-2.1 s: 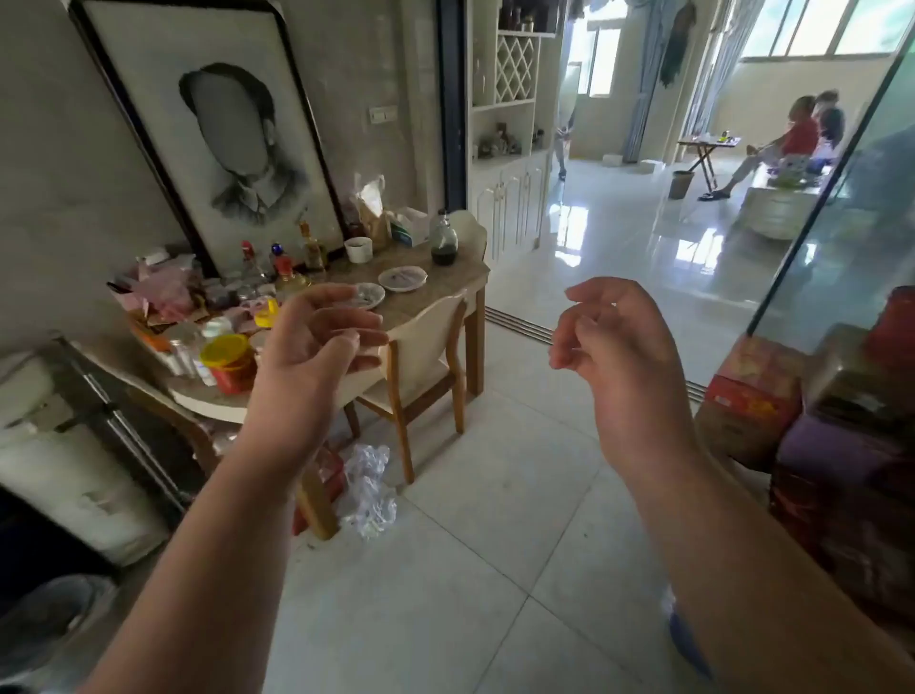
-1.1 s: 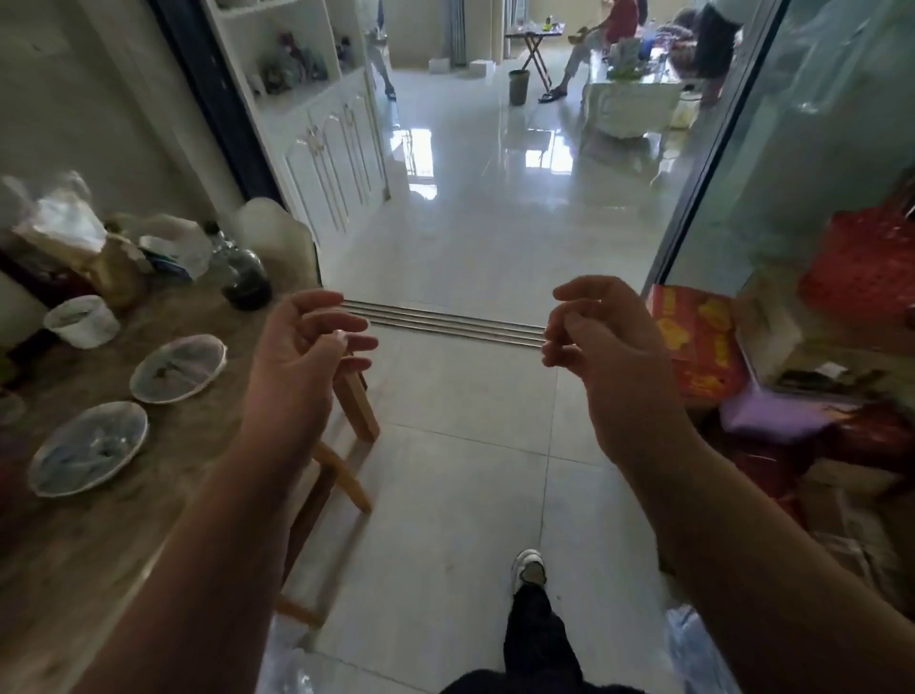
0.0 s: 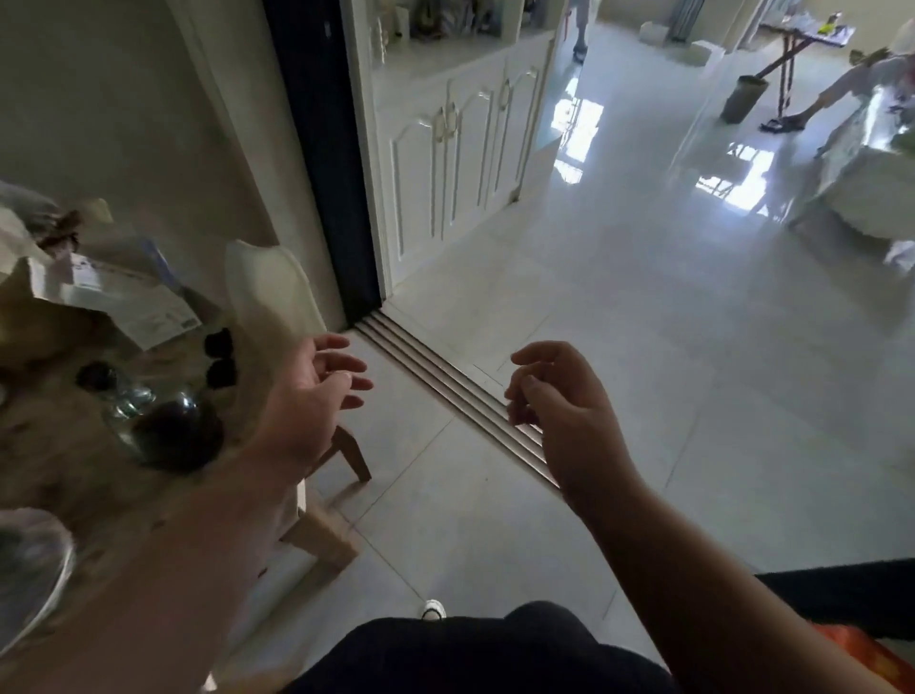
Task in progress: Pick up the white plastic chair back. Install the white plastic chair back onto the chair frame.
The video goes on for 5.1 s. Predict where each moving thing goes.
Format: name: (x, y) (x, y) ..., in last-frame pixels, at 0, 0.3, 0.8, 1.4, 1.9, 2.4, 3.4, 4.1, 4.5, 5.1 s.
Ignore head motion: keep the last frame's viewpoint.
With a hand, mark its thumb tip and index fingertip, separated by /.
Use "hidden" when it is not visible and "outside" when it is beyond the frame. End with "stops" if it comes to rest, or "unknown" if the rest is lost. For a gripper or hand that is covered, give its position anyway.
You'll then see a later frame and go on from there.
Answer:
white chair with wooden legs: (274, 312) (274, 312) (274, 312) (284, 316) (298, 309) (331, 308) (345, 324) (419, 298) (512, 279) (642, 391)
left hand: (342, 376)/(348, 346) (325, 331)/(320, 311) (294, 313)/(275, 290) (247, 316)/(237, 302) (277, 312)/(269, 297) (320, 335)/(315, 341) (319, 353)/(332, 364) (396, 317)/(402, 336) (486, 298)/(488, 303) (609, 390)/(613, 402)
right hand: (529, 387)/(514, 367) (456, 282)/(440, 266) (359, 243)/(346, 241) (278, 283)/(280, 288) (299, 281)/(289, 280) (354, 256)/(354, 269) (366, 255)/(355, 257) (460, 236)/(450, 231) (566, 215)/(557, 208) (745, 345)/(742, 334)

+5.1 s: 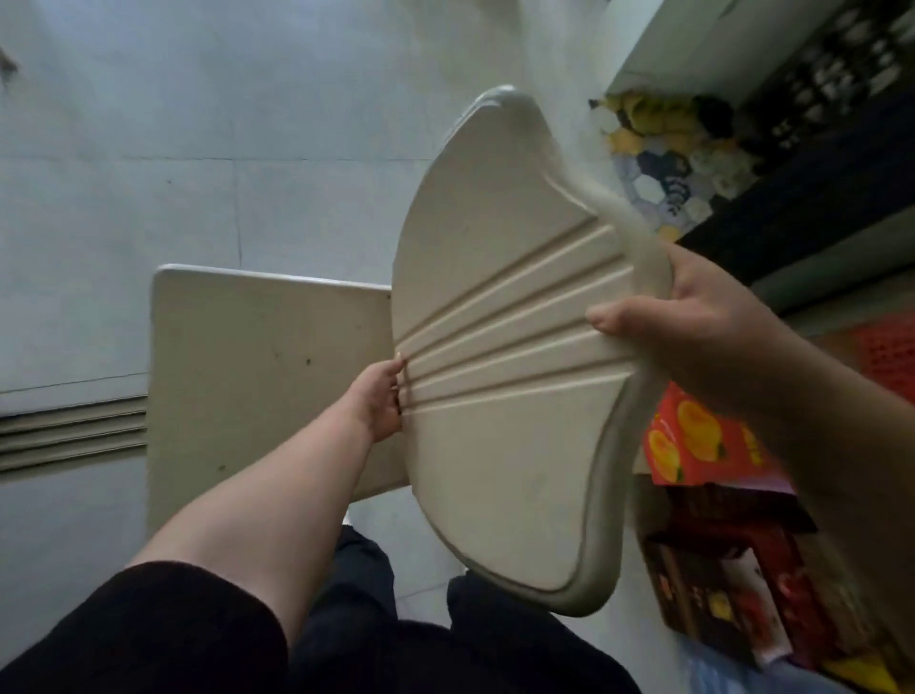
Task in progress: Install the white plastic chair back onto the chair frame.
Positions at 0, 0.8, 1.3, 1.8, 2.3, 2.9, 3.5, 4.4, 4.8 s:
white chair with wooden legs: (457, 372) outside outside outside outside outside outside (538, 458) (538, 458)
left hand: (405, 360)/(423, 374) (682, 631)/(700, 656) outside outside (792, 672)/(813, 693) (786, 652)/(791, 658) (787, 658)/(788, 659) outside unknown
right hand: (594, 314)/(570, 287) outside outside outside outside outside outside outside unknown

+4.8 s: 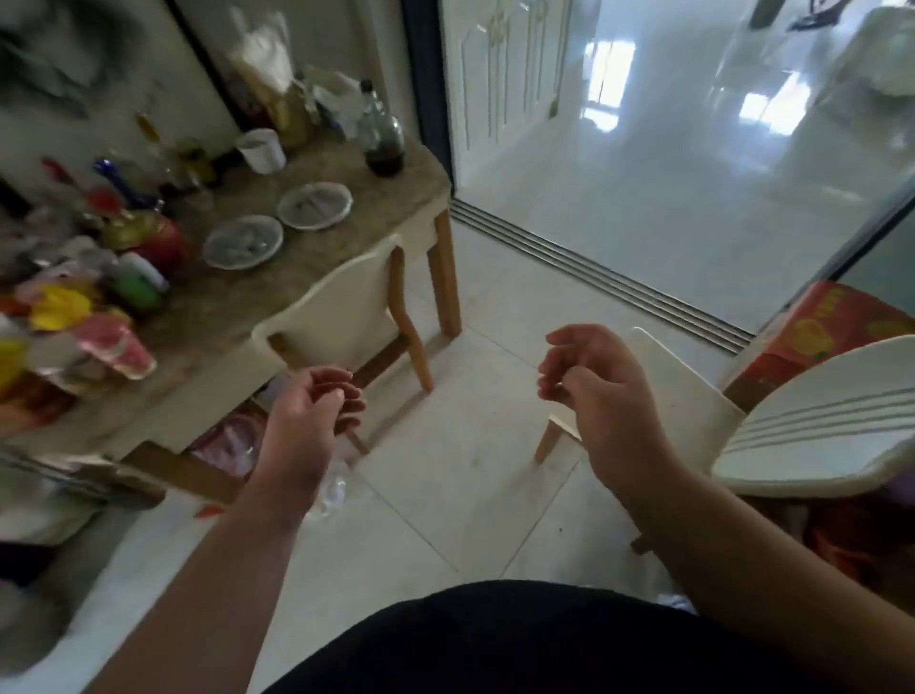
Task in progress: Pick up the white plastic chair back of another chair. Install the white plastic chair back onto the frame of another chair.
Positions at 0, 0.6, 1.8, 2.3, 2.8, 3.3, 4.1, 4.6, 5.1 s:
white chair with wooden legs: (343, 329) (343, 329) (360, 333) (357, 335) (376, 388) (422, 478) (540, 545) (612, 607) (659, 642)
left hand: (333, 394)/(346, 382) (53, 530)/(61, 502) (289, 306)/(291, 318) (284, 304)/(282, 322) (285, 364)/(287, 375) (337, 466)/(341, 480) (507, 613)/(505, 620) outside outside
right hand: (573, 392)/(547, 349) (307, 405)/(261, 379) (365, 253)/(367, 264) (370, 255)/(374, 255) (389, 299)/(396, 307) (462, 392)/(469, 395) (619, 490)/(623, 496) (723, 557)/(729, 561) (827, 624)/(831, 631)

